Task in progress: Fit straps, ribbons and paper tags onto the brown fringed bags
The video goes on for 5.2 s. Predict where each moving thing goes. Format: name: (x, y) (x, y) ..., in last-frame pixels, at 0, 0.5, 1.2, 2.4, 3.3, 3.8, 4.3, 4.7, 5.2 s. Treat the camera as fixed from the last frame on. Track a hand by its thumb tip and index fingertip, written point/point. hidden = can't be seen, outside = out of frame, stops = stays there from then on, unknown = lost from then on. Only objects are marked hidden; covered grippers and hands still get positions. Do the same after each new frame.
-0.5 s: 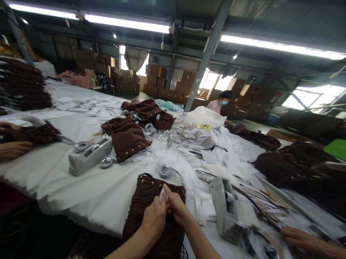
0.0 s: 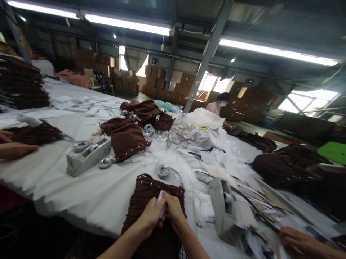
white paper wrap: (162, 201) (160, 201) (160, 200) (155, 203) (156, 204) (154, 206) (154, 207) (157, 200) (159, 201)
left hand: (167, 193)/(164, 203) (164, 199)/(162, 206) (165, 199)/(162, 206) (158, 203)/(156, 213) (159, 205)/(156, 212) (158, 206)/(155, 212) (159, 205)/(156, 211) (160, 202)/(159, 207) (160, 204)/(162, 204)
right hand: (163, 189)/(164, 201) (164, 189)/(163, 202) (165, 187)/(164, 202) (242, 208)/(238, 216) (241, 238)/(239, 247) (239, 237)/(234, 247) (248, 254)/outside (183, 222)/(181, 226) (158, 197)/(162, 207)

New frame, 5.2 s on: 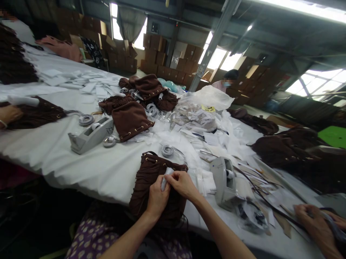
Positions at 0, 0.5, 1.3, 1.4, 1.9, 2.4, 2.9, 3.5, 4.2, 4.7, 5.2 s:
short brown strap with gold buckle: (150, 153) (150, 153) (150, 153) (150, 153) (150, 153) (150, 153) (150, 153) (150, 153) (156, 154) (155, 129) hidden
left hand: (168, 180)/(169, 181) (168, 182)/(168, 183) (167, 180)/(168, 184) (165, 177)/(165, 183) (160, 175)/(162, 181) (165, 176)/(164, 182) (167, 178)/(165, 176) (170, 174)/(170, 179) (164, 157)/(157, 155) (162, 111)/(162, 116) unknown
right hand: (167, 175)/(170, 183) (167, 175)/(176, 186) (168, 176)/(169, 183) (165, 175)/(167, 183) (167, 180)/(165, 185) (172, 176)/(166, 178) (171, 176)/(167, 177) (175, 172)/(169, 173) (175, 189)/(170, 187) (173, 190)/(171, 188) (241, 212)/(235, 206)

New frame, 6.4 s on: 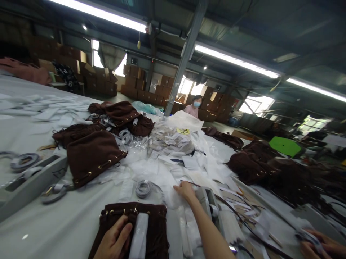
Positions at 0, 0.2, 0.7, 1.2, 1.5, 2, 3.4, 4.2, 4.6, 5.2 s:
short brown strap with gold buckle: (130, 218) (129, 217) (118, 213) (120, 209) (121, 222) (120, 226) (126, 227) (131, 228) (131, 223) (134, 219)
translucent plastic sleeve: (174, 193) (175, 187) (174, 185) (139, 204) (141, 209) (148, 213) (153, 216) (149, 214) (145, 215) (150, 207)
left hand: (132, 223)/(131, 223) (131, 220)/(130, 226) (125, 214)/(129, 215) (135, 216)/(130, 222) (132, 216)/(123, 231) (131, 215)/(129, 225) (130, 229)/(122, 242) (133, 226)/(125, 241) (131, 233)/(135, 211) (131, 230)/(136, 202)
right hand: (177, 182)/(179, 186) (178, 178)/(178, 182) (173, 176)/(174, 182) (136, 211)/(136, 214) (133, 224)/(133, 233) (133, 226)/(130, 229) (152, 217)/(147, 214) (144, 223)/(134, 223) (147, 218)/(136, 219) (152, 212)/(141, 212)

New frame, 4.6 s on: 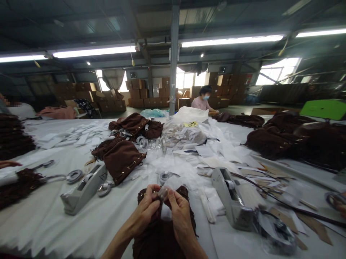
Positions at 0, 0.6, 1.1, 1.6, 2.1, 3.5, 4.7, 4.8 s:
short brown strap with gold buckle: (158, 195) (160, 192) (160, 193) (153, 183) (152, 191) (160, 196) (156, 198) (155, 196)
translucent plastic sleeve: (167, 189) (169, 183) (166, 184) (159, 177) (160, 177) (166, 184) (154, 186) (150, 190)
left hand: (160, 200)/(160, 189) (159, 197)/(159, 183) (160, 197)/(158, 181) (151, 184)/(151, 187) (152, 183)/(153, 188) (160, 195)/(159, 195) (153, 196)/(153, 199) (155, 199)/(154, 204)
right hand: (168, 189)/(162, 193) (170, 184)/(164, 187) (167, 187)/(159, 196) (159, 188)/(154, 189) (155, 197)/(152, 192) unknown

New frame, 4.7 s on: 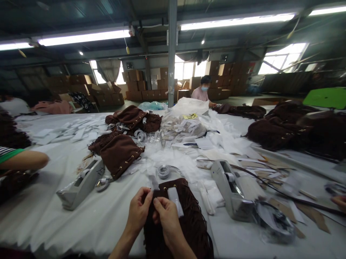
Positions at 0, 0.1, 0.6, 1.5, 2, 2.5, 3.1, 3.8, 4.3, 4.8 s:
short brown strap with gold buckle: (154, 193) (153, 192) (150, 196) (152, 188) (156, 176) (146, 179) (146, 181) (154, 186) (168, 183) (164, 190)
translucent plastic sleeve: (152, 181) (148, 186) (145, 194) (151, 179) (161, 169) (149, 172) (147, 173) (155, 181) (172, 180) (169, 188)
left hand: (151, 191)/(151, 194) (153, 195)/(152, 199) (151, 200)/(152, 205) (153, 192)/(154, 197) (148, 194)/(148, 190) (145, 190)/(145, 191) (142, 188)/(145, 192) (152, 196)/(157, 196) (154, 202)/(160, 201) (146, 200)/(150, 202)
right hand: (154, 197)/(152, 203) (154, 194)/(153, 201) (154, 192)/(154, 195) (151, 186)/(152, 190) (152, 173)/(154, 180) (144, 186)/(149, 194) (148, 186)/(149, 192) (156, 170)/(154, 175) (176, 164)/(177, 163) (176, 179)/(182, 181)

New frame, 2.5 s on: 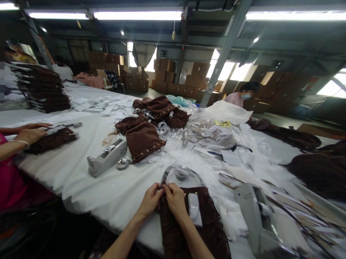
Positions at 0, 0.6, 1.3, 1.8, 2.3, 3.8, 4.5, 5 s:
short brown strap with gold buckle: (167, 176) (166, 178) (174, 187) (192, 191) (189, 197) (189, 186) (175, 177) (163, 187)
translucent plastic sleeve: (171, 170) (168, 170) (176, 181) (196, 188) (195, 197) (190, 186) (177, 176) (165, 184)
left hand: (163, 187)/(163, 187) (161, 184)/(161, 188) (170, 195)/(174, 197) (171, 202)/(177, 204) (165, 197)/(167, 200) (184, 189)/(177, 195) (171, 178)/(167, 186) (168, 174)/(165, 183)
right hand: (165, 183)/(167, 192) (168, 184)/(166, 190) (181, 172)/(175, 175) (209, 175)/(206, 173) (210, 194)/(213, 197) (202, 185)/(195, 181) (176, 176)/(175, 171) (169, 181)/(171, 179)

